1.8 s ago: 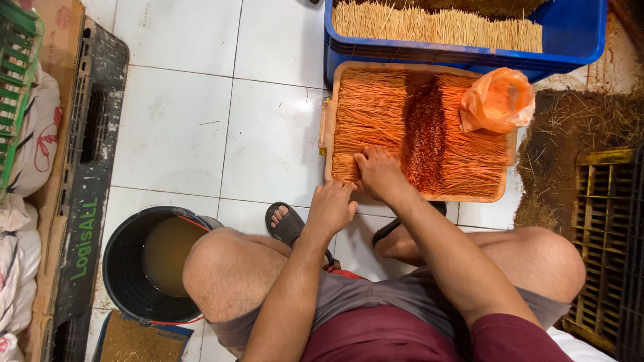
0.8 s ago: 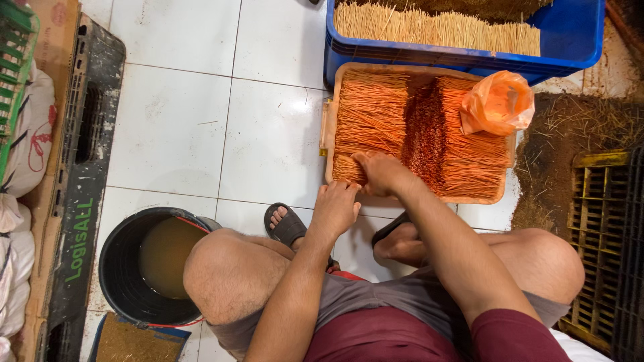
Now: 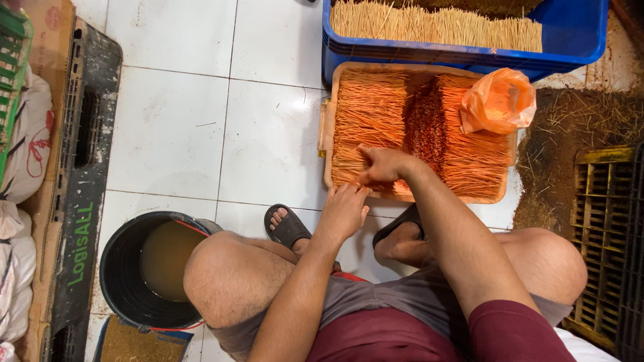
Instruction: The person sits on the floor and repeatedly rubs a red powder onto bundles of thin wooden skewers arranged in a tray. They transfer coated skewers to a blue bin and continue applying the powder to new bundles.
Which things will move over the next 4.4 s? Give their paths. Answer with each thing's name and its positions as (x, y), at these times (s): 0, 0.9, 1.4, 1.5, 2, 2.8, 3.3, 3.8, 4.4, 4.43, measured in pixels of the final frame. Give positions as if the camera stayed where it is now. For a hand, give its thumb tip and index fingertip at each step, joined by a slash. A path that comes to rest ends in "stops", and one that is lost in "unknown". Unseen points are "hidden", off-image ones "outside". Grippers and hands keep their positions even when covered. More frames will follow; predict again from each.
left hand: (367, 209)/(366, 191) (370, 209)/(371, 189) (371, 214)/(372, 193) (371, 213)/(372, 192) (377, 218)/(382, 195) (333, 170)/(329, 151) (343, 156)/(333, 142) (335, 163)/(329, 148) (335, 176)/(332, 165) (339, 179)/(336, 170)
right hand: (359, 182)/(359, 147) (371, 177)/(367, 150) (366, 181)/(360, 151) (367, 175)/(365, 157) (362, 163)/(361, 145) (367, 185)/(366, 183) (410, 141)/(397, 144) (359, 175)/(361, 156) (356, 183)/(358, 153) (357, 184)/(357, 153)

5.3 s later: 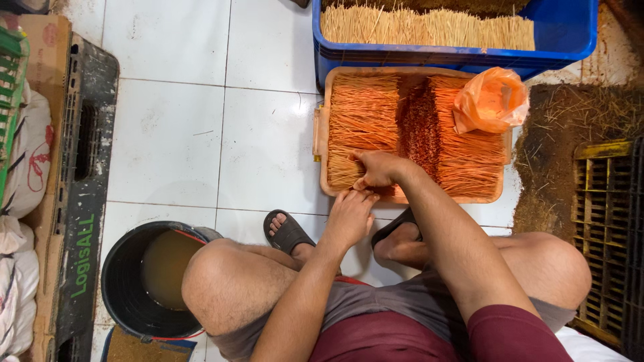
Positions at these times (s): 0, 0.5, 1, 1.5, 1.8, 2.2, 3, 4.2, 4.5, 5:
left hand: (372, 215)/(376, 194) (368, 212)/(370, 195) (342, 165)/(334, 149) (337, 173)/(328, 155) (335, 179)/(326, 161) (333, 184)/(323, 165) (334, 183)/(325, 166) (321, 157)/(316, 141) (333, 160)/(326, 143) (333, 159)/(327, 141)
right hand: (357, 189)/(351, 152) (363, 167)/(357, 150) (372, 159)/(368, 152) (399, 142)/(391, 149) (404, 146)/(386, 145) (405, 147)/(392, 171) (368, 174)/(363, 170) (331, 200)/(342, 159) (338, 190)/(350, 155) (403, 144)/(384, 148)

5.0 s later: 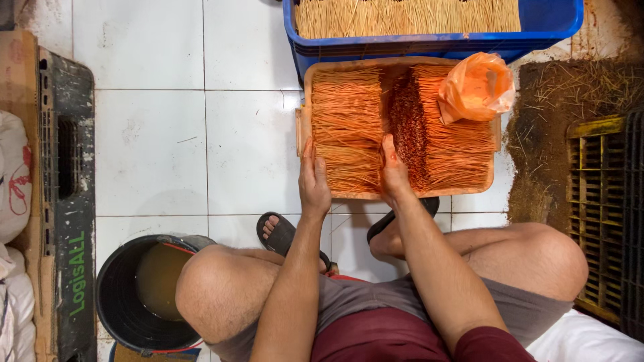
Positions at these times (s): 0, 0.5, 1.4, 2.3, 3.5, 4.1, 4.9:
left hand: (318, 158)/(311, 139) (335, 163)/(323, 144) (378, 216)/(371, 196) (380, 220)/(376, 196) (386, 220)/(382, 197) (323, 177)/(325, 164) (343, 178)/(329, 153)
right hand: (390, 136)/(372, 140) (469, 96)/(471, 87) (350, 156)/(347, 154) (362, 158)/(362, 153) (453, 100)/(452, 95) (323, 151)/(333, 113) (321, 129)/(332, 94)

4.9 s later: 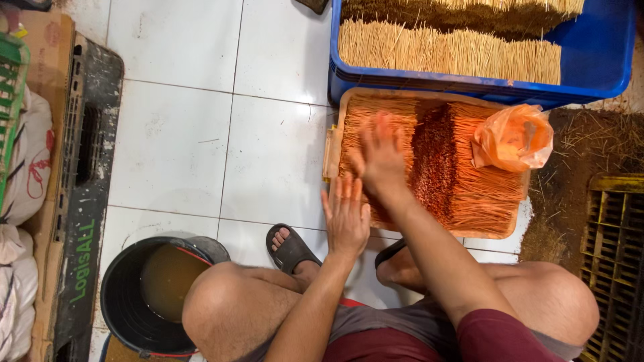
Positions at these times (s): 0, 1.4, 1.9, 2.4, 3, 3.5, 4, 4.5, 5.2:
bundle of orange-coated wooden skewers: (367, 191) (368, 190) (372, 194) (371, 196) (369, 202) (370, 204) (367, 205) (363, 210) (365, 205)
left hand: (366, 204)/(355, 178) (345, 187)/(329, 166) (344, 189)/(330, 168) (345, 186)/(331, 167) (373, 184)/(358, 156) (374, 188)/(356, 156) (373, 191)/(356, 160) (380, 160)/(364, 128) (382, 155)/(367, 129)
right hand: (349, 152)/(365, 119) (347, 137)/(362, 108) (355, 136)/(369, 109) (369, 135)/(373, 117) (418, 159)/(404, 157) (413, 171)/(394, 165) (401, 178)/(388, 187) (412, 140)/(399, 143) (406, 126)/(393, 128)

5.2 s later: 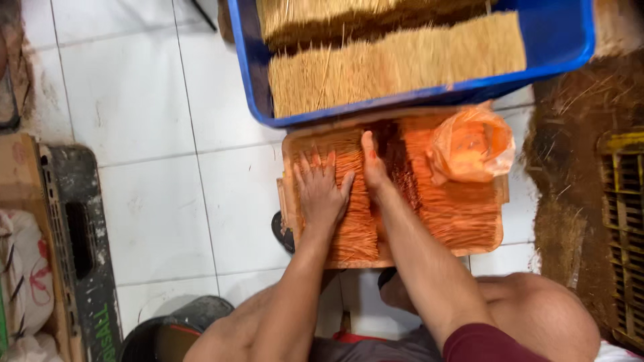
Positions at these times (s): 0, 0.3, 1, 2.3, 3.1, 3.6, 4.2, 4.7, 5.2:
left hand: (352, 176)/(329, 150) (351, 173)/(329, 152) (351, 173)/(326, 144) (349, 190)/(331, 160) (352, 193)/(334, 163) (352, 195)/(333, 162) (312, 215)/(289, 182) (297, 239)/(266, 190) (286, 237)/(248, 185)
right hand: (371, 136)/(365, 133) (367, 139)/(364, 138) (363, 115)/(365, 123) (432, 132)/(435, 124) (355, 126)/(357, 116) (377, 130)/(381, 141) (377, 188)/(382, 184) (381, 191)/(378, 181) (317, 217)/(315, 186)

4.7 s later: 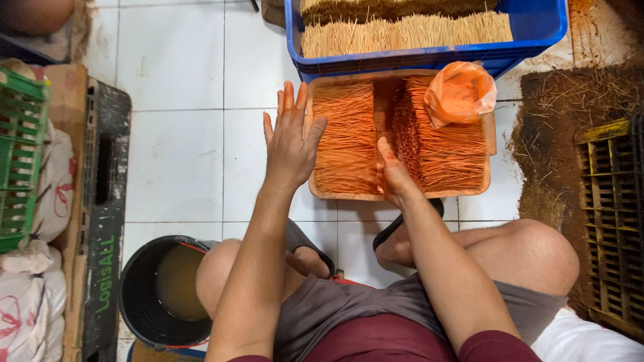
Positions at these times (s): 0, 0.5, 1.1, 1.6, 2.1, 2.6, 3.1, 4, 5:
left hand: (321, 118)/(301, 86) (313, 113)/(289, 78) (331, 118)/(296, 73) (334, 121)/(297, 74) (331, 127)/(295, 77) (331, 129)/(294, 79) (333, 130)/(298, 81) (333, 177)/(329, 147) (320, 170)/(314, 127)
right hand: (382, 139)/(379, 146) (326, 161)/(327, 134) (344, 165)/(348, 153) (349, 191)/(348, 187) (351, 172)/(349, 166) (346, 165)/(348, 154) (347, 172)/(346, 156) (356, 163)/(347, 148) (356, 153)/(348, 146)

